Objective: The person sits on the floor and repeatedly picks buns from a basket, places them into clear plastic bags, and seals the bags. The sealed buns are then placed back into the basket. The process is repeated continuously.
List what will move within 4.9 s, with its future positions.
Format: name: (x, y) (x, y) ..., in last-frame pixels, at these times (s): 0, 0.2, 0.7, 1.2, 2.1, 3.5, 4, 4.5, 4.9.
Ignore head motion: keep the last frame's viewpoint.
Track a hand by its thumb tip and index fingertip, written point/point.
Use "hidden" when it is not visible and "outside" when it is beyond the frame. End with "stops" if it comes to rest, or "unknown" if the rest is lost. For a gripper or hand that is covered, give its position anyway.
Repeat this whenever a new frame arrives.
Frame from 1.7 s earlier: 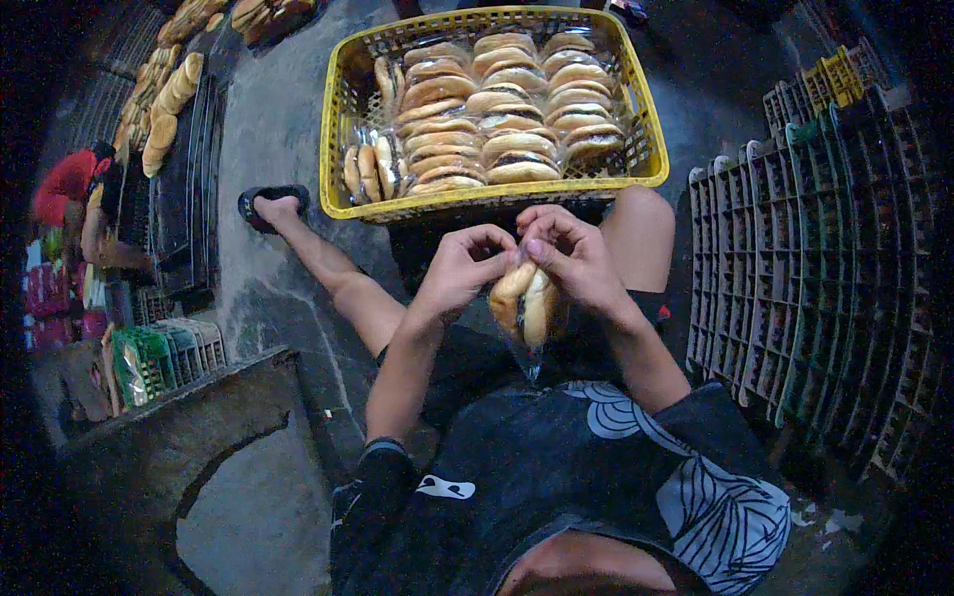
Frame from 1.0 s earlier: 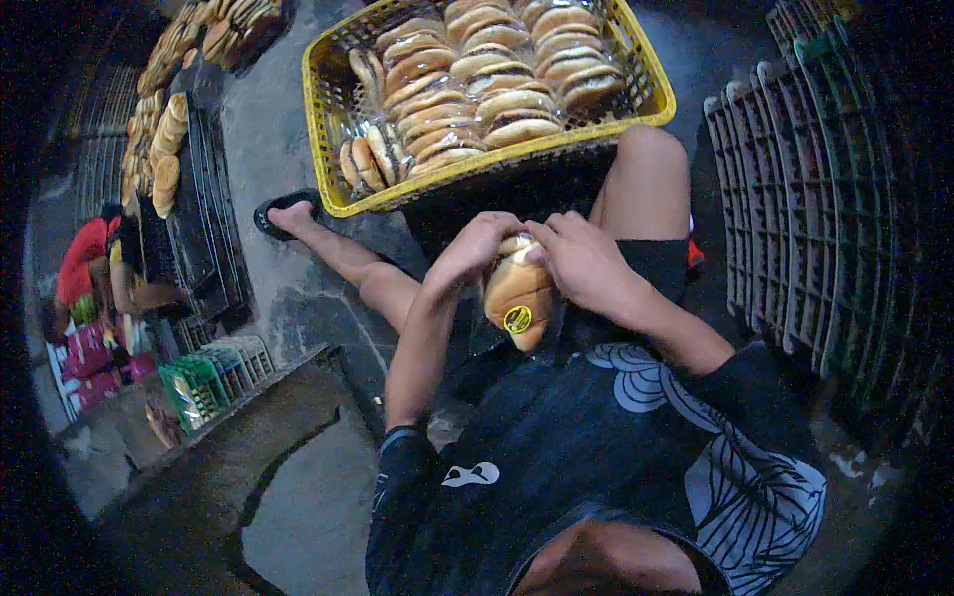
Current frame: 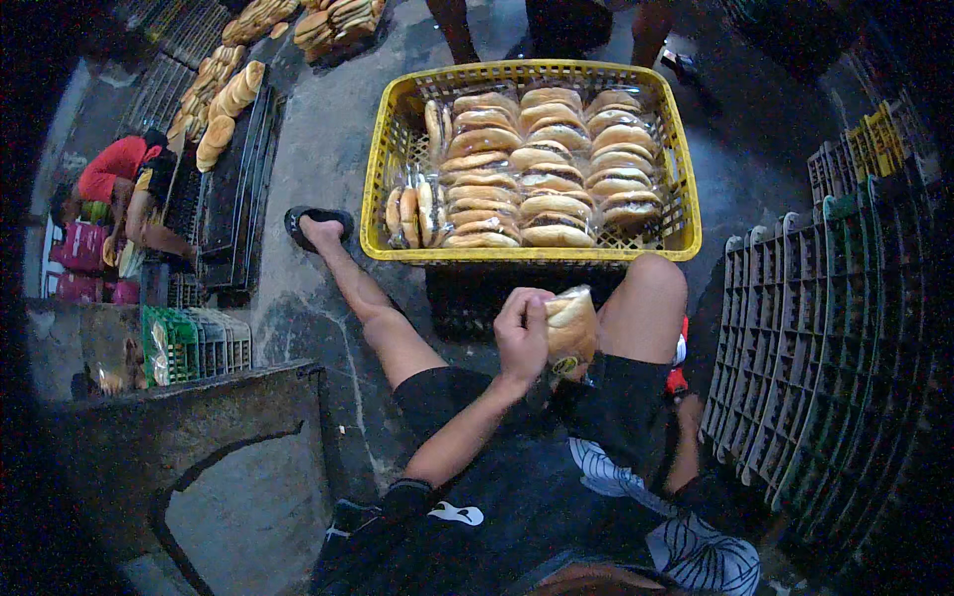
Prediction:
bagged filled bun: (566, 328) (568, 318) (584, 343) (655, 185) (640, 232) stops
bagged filled bun: (630, 209) (630, 209) (630, 209) (625, 246) (608, 328) (583, 381) (552, 367) (629, 364) (589, 342)
left hand: (541, 299)/(548, 303) (532, 293)/(538, 292) (577, 345)/(573, 327) (638, 174)/(631, 175) (578, 341)/(562, 268) (572, 332)/(567, 316) (569, 323)/(571, 328) (627, 322)/(626, 318) (564, 299)/(570, 299)
right hand: (682, 378)/(684, 380) (694, 384)/(699, 383) (580, 311)/(580, 298) (647, 275)/(663, 258) (641, 341)/(638, 307) (583, 322)/(586, 315) (573, 359)/(585, 335) (686, 351)/(712, 342) (682, 398)/(690, 396)

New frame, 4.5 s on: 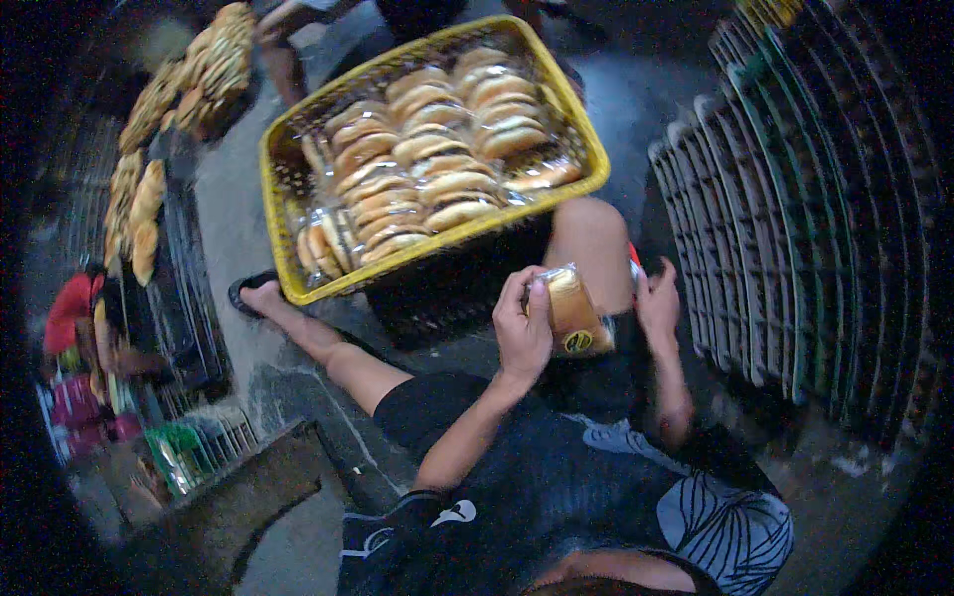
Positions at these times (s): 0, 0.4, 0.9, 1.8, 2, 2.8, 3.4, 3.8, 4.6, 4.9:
bagged filled bun: (571, 314) (522, 305) (531, 292) (532, 157) stops
bagged filled bun: (513, 139) (513, 139) (513, 139) (515, 121) (526, 121) (525, 320) (510, 354) (526, 354) (576, 311) (549, 311)
left hand: (540, 277)/(542, 272) (474, 276)/(484, 272) (519, 292)/(513, 271) (529, 132)/(535, 113) (512, 141)/(516, 119) (482, 346)/(485, 265) (476, 305)/(482, 303) (489, 306)/(474, 292) (538, 291)/(551, 286) (507, 270)/(521, 269)
right hand: (634, 278)/(660, 259) (657, 322)/(665, 317) (532, 271)/(529, 255) (594, 211)/(584, 208) (603, 205)/(589, 201) (573, 300)/(560, 313) (491, 302)/(487, 290) (491, 293)/(493, 284) (594, 307)/(614, 263) (642, 295)/(648, 289)

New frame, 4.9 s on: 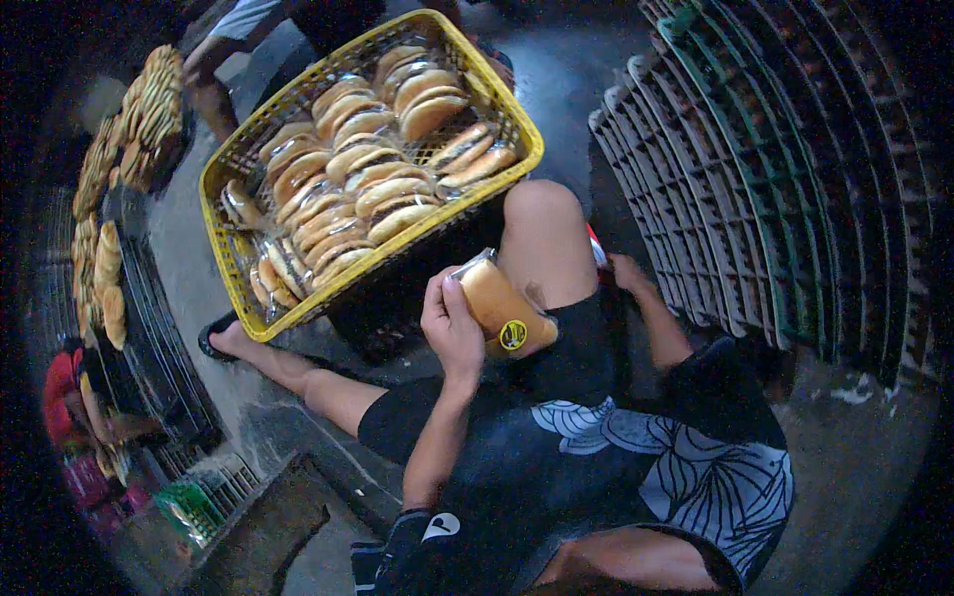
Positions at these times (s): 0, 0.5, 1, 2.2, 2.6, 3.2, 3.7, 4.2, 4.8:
bagged filled bun: (501, 307) (450, 291) (446, 266) (445, 135) stops
bagged filled bun: (432, 112) (432, 112) (432, 112) (410, 201) (456, 343) (428, 345) (460, 362) (472, 359) (460, 338)
left hand: (447, 275)/(463, 270) (411, 280)/(413, 271) (416, 259)/(413, 247) (424, 252)/(396, 213) (462, 370)/(420, 302) (424, 373)/(397, 302) (414, 312)/(415, 306) (421, 311)/(407, 325) (444, 288)/(446, 280)
right hand: (603, 267)/(608, 259) (599, 254)/(598, 254) (415, 232)/(420, 243) (453, 202)/(448, 149) (479, 277)/(477, 276) (435, 288)/(427, 294) (416, 309)/(417, 300) (424, 295)/(430, 288) (464, 316)/(465, 293)

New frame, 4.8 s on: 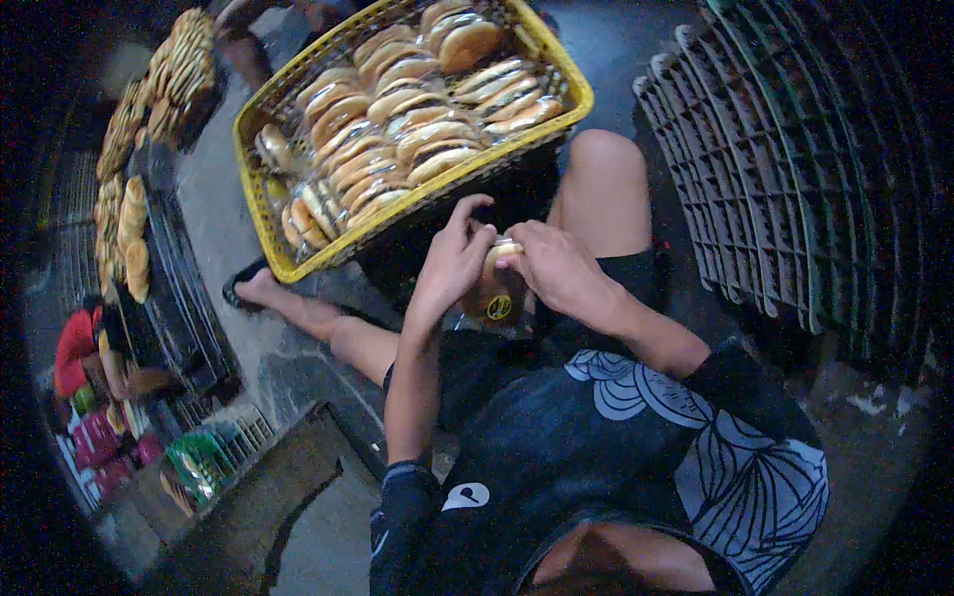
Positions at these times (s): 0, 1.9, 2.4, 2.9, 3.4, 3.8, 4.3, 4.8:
bagged filled bun: (501, 280) (491, 209) (475, 70) stops
bagged filled bun: (471, 46) (471, 46) (471, 33) (461, 37) (637, 187) (674, 309) (633, 305) (647, 335)
left hand: (488, 226)/(490, 220) (479, 194)/(471, 178) (477, 12)/(468, 5) (509, 40)/(484, 7) (660, 243)/(650, 193) (673, 304)/(667, 271) (691, 287)/(685, 273) (684, 294)/(684, 281)
right hand: (508, 256)/(510, 233) (483, 161)/(477, 158) (542, 133)/(552, 111) (559, 111)/(569, 104) (704, 284)/(721, 239) (751, 344)/(741, 331) (702, 288)/(685, 284) (701, 287)/(695, 275)

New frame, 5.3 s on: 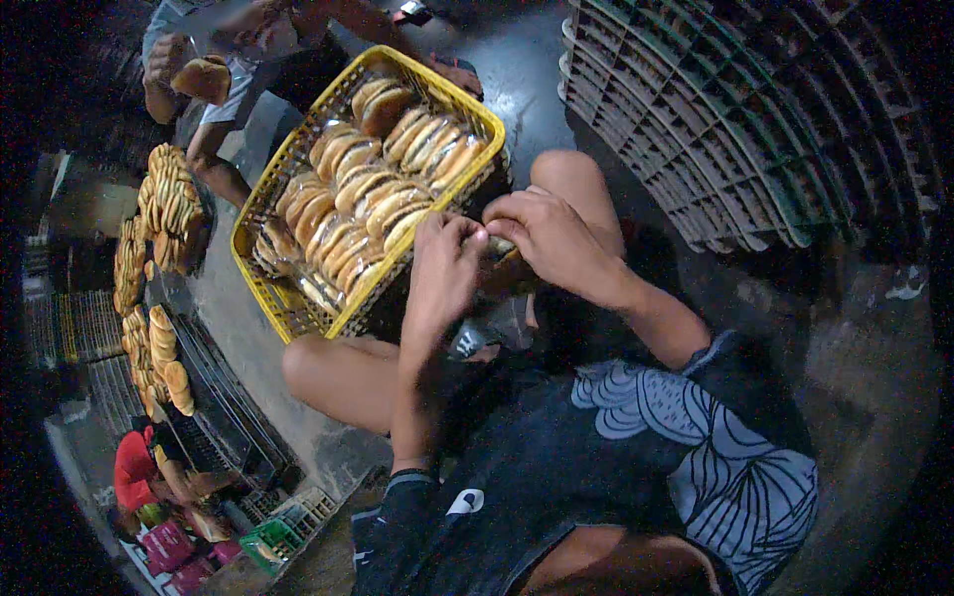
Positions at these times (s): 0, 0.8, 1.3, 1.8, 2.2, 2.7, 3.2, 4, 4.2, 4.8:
bagged filled bun: (502, 256) (479, 261) (447, 249) (432, 204) (373, 76) (394, 117) stops
bagged filled bun: (385, 109) (385, 109) (385, 109) (385, 109) (390, 108) (396, 108) (445, 221) (422, 256) (449, 276) (445, 266)
left hand: (481, 233)/(477, 230) (432, 242)/(438, 239) (397, 244)/(406, 239) (381, 198)/(386, 191) (355, 81)/(352, 81) (390, 106)/(370, 93) (441, 241)/(408, 202) (420, 274)/(418, 233) (421, 247)/(426, 238) (428, 241)/(423, 228)
right hand: (497, 231)/(496, 224) (623, 225)/(619, 213) (602, 196)/(608, 199) (414, 188)/(423, 183) (438, 161)/(450, 138) (462, 138)/(467, 122) (485, 214)/(476, 194) (435, 221)/(437, 220) (427, 228)/(425, 224) (439, 233)/(434, 219)

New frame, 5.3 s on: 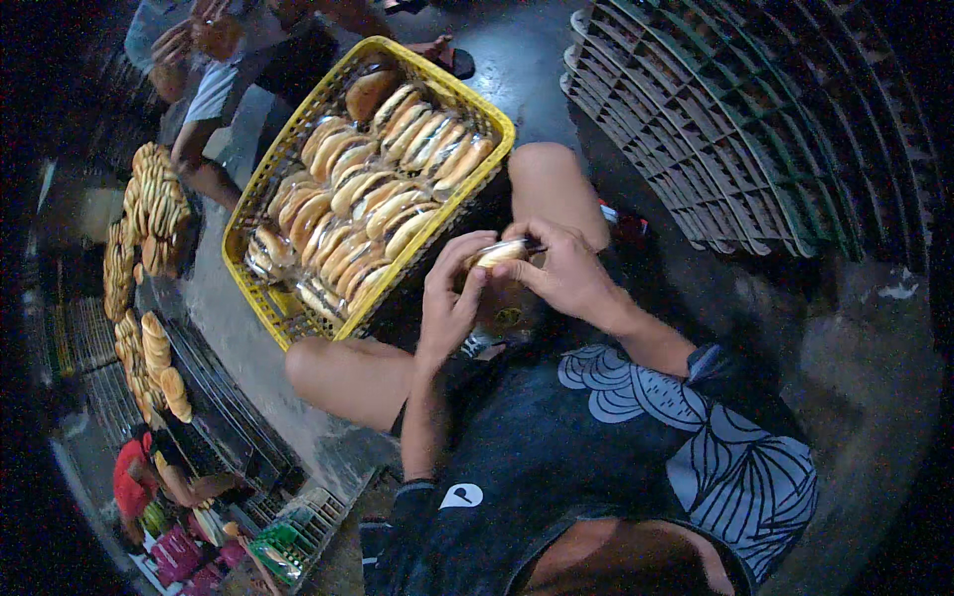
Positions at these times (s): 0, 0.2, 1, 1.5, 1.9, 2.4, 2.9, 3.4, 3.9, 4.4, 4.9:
bagged filled bun: (502, 279) (530, 261) (454, 275) (467, 240) (441, 217) (366, 70) (375, 101) stops
bagged filled bun: (373, 94) (373, 94) (373, 94) (373, 94) (373, 94) (366, 84) (359, 75) (480, 244) (493, 296) (483, 338) (500, 313)
left hand: (490, 258)/(495, 245) (489, 233)/(498, 228) (393, 256)/(406, 248) (437, 237)/(438, 232) (396, 213)/(398, 210) (354, 69)/(351, 65) (356, 99)/(348, 87) (430, 278)/(430, 207) (464, 318)/(441, 230) (454, 304)/(458, 285) (456, 262)/(436, 249)
right hand: (500, 270)/(512, 232) (578, 198)/(587, 170) (616, 231)/(622, 231) (530, 220)/(521, 213) (419, 194)/(418, 194) (436, 172)/(442, 159) (468, 132)/(473, 124) (529, 251)/(507, 205) (540, 245)/(531, 258) (478, 278)/(477, 265) (458, 251)/(460, 241)

